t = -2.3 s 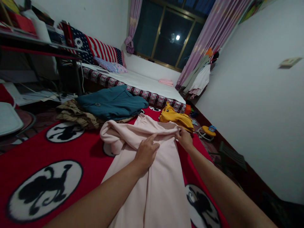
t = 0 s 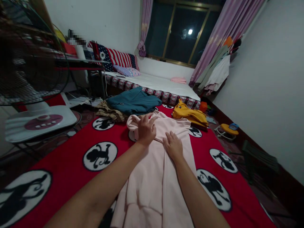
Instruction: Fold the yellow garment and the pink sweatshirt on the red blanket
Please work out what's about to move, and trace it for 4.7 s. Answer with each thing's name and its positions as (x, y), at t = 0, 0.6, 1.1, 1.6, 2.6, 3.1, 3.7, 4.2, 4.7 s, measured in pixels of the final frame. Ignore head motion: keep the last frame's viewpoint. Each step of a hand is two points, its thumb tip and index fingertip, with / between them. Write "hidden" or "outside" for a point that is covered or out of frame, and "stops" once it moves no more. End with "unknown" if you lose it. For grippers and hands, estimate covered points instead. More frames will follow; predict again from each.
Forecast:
pink sweatshirt: (157, 162) (159, 160) (165, 161) (168, 166) (165, 159) (164, 155) (164, 152) (164, 156) (165, 161)
left hand: (152, 126)/(157, 117) (148, 105)/(153, 103) (164, 160)/(172, 150) (168, 159)/(181, 159) (176, 152)/(180, 149) (180, 164)/(180, 162) (180, 169)/(181, 170) (172, 148)/(172, 138) (170, 147)/(172, 138)
right hand: (165, 139)/(166, 133) (178, 133)/(174, 133) (200, 135)/(185, 133) (189, 146)/(185, 137) (185, 209)/(174, 195) (188, 131)/(190, 126) (187, 121)/(187, 122) (183, 128)/(183, 121) (184, 150)/(177, 148)

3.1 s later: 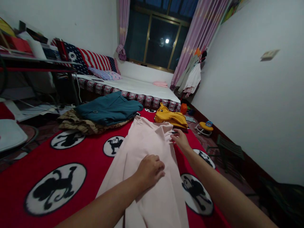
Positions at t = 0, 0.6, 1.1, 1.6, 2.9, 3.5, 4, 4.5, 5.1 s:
pink sweatshirt: (147, 166) (147, 163) (147, 167) (147, 173) (146, 176) (145, 185) (143, 187) (160, 145) (149, 171)
left hand: (164, 174)/(163, 171) (164, 181)/(165, 181) (154, 157)/(154, 145) (153, 157)/(154, 146) (101, 184)/(124, 179) (117, 194)/(123, 196) unknown
right hand: (170, 135)/(172, 130) (169, 125)/(168, 126) (165, 132)/(165, 125) (166, 157)/(159, 156) (183, 199)/(168, 190) (175, 206)/(167, 205) outside unknown

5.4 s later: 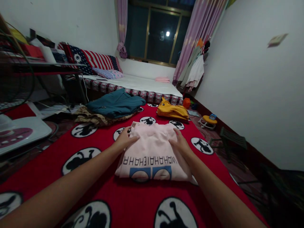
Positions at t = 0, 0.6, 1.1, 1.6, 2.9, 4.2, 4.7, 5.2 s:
pink sweatshirt: (154, 152) (154, 144) (154, 145) (153, 143) (151, 142) (153, 146) (160, 142) (160, 120)
left hand: (139, 135)/(133, 127) (156, 130)/(154, 124) (152, 126)/(147, 122) (145, 139)/(144, 130) (116, 168)/(115, 170) (130, 154)/(131, 145) (139, 159)/(143, 155) (120, 114)/(122, 109)
right hand: (171, 138)/(173, 129) (159, 128)/(160, 123) (162, 127)/(166, 124) (167, 137)/(171, 131) (165, 164)/(164, 152) (151, 137)/(151, 138) (138, 134)/(140, 132) (186, 103)/(188, 108)

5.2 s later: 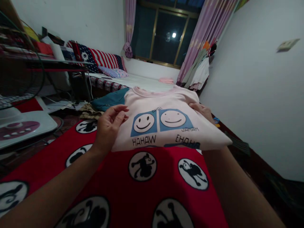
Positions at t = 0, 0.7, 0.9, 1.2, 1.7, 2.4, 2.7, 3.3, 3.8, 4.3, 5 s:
pink sweatshirt: (164, 120) (168, 152) (166, 150) (168, 151) (167, 149) (166, 149) (167, 150) (161, 134) stops
left hand: (126, 112)/(127, 108) (148, 139)/(148, 131) (153, 145)/(155, 136) (154, 146)/(156, 142) (155, 146)/(157, 137) (152, 144)/(150, 134) (152, 140)/(152, 132) (160, 135)/(160, 129) unknown
right hand: (190, 105)/(192, 110) (184, 138)/(186, 130) (172, 142)/(172, 133) (168, 132)/(169, 133) (147, 121)/(148, 121) (165, 127)/(163, 125) (182, 142)/(187, 136) (165, 133)/(168, 127) unknown

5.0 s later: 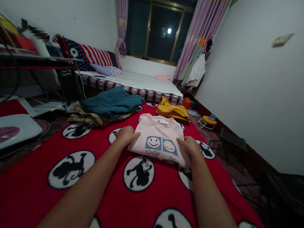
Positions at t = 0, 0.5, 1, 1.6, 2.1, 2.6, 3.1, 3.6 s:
pink sweatshirt: (160, 138) (165, 131) (167, 131) (174, 105) (171, 106) (173, 107) stops
left hand: (140, 133)/(134, 135) (168, 145)/(167, 135) (172, 148)/(176, 145) (152, 139)/(156, 138) (153, 140)/(157, 140) (153, 140)/(157, 140) (154, 140)/(157, 140) (150, 136)/(154, 135)
right hand: (178, 139)/(183, 140) (171, 127)/(174, 128) unknown

